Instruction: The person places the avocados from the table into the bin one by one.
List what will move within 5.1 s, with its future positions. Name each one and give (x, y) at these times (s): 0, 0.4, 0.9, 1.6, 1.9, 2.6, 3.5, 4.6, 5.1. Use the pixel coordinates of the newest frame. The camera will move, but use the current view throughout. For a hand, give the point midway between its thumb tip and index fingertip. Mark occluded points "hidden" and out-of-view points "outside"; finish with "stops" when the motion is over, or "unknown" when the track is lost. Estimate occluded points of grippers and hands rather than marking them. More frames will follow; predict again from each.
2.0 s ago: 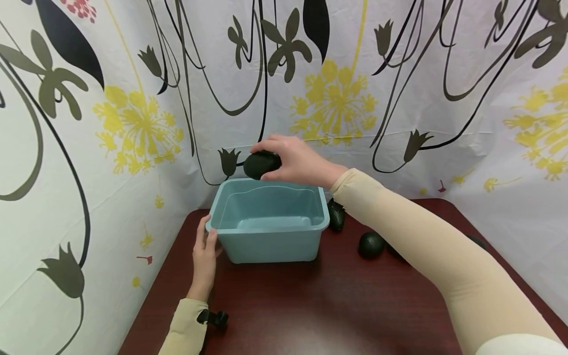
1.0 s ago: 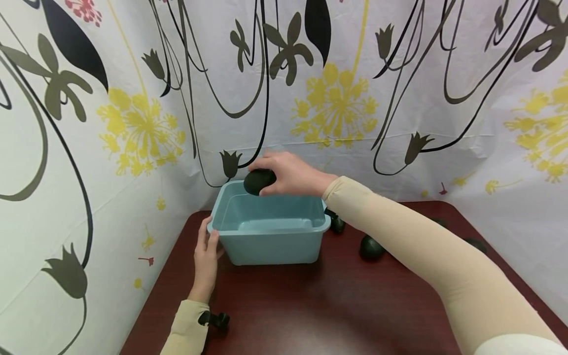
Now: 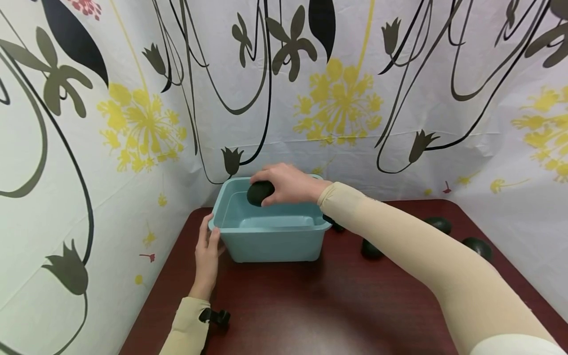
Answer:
dark green avocado: (261, 192) (260, 194) (264, 193) (282, 219) stops
right hand: (260, 195) (260, 196) (264, 195) (277, 195) (283, 191) (299, 194) (330, 194) (360, 220) (368, 231)

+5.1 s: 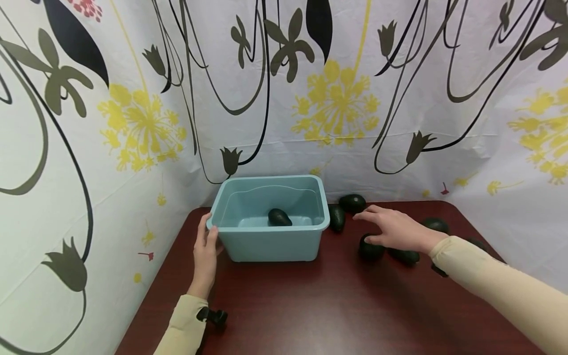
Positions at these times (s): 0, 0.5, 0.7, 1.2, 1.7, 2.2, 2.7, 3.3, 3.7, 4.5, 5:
right hand: (364, 230) (370, 238) (371, 240) (373, 243) stops

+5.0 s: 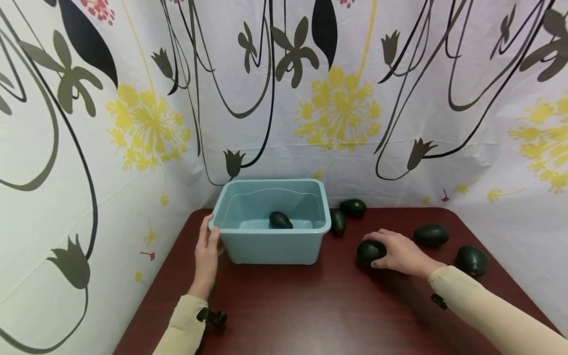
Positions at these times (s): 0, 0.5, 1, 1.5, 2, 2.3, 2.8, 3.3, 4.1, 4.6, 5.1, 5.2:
dark green avocado: (371, 252) (374, 242) (377, 231) (373, 223) (365, 214) (358, 209) (343, 204) (330, 195) (316, 175) (309, 175) (303, 183) (303, 185)
right hand: (372, 252) (373, 242) (375, 231) (371, 224) (364, 215) (357, 211) (342, 206) (331, 195) (320, 176) (310, 175) (303, 183) (302, 184)

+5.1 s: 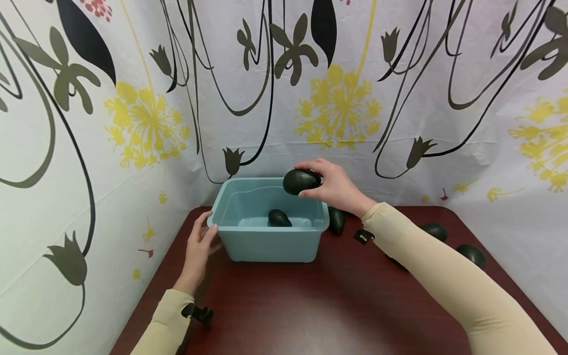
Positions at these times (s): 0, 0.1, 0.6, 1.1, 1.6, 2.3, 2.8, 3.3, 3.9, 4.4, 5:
dark green avocado: (302, 181) (302, 183) (294, 224) stops
right hand: (302, 181) (301, 183) (305, 191) (327, 191) (348, 193) (377, 200) (390, 214) (396, 232) (399, 246) (399, 245) (395, 243)

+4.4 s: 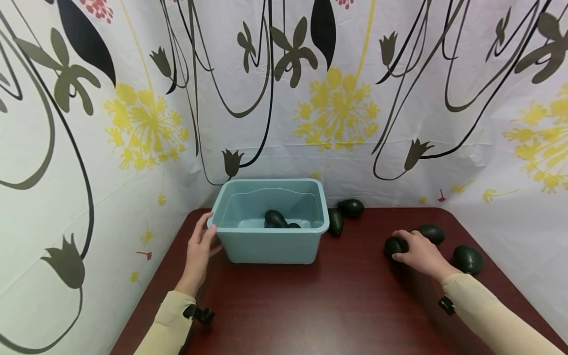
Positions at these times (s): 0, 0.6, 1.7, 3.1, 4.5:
dark green avocado: (397, 248) (394, 246) (395, 246) (398, 235) (385, 226)
right hand: (397, 245) (394, 243) (397, 243) (396, 232) (384, 222)

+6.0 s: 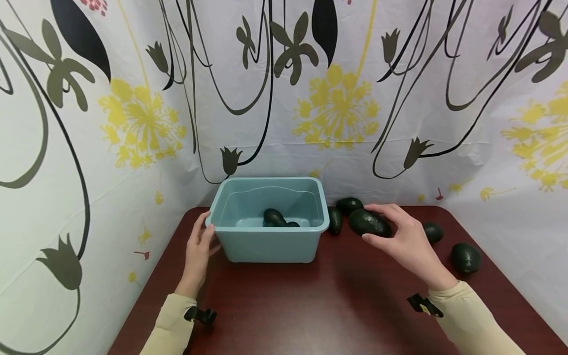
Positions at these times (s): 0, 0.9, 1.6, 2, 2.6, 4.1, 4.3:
dark green avocado: (370, 224) (355, 213) (344, 206) (335, 203) (322, 204) (293, 221) (293, 221)
right hand: (369, 221) (357, 212) (346, 204) (336, 201) (321, 202) (305, 209) (307, 207)

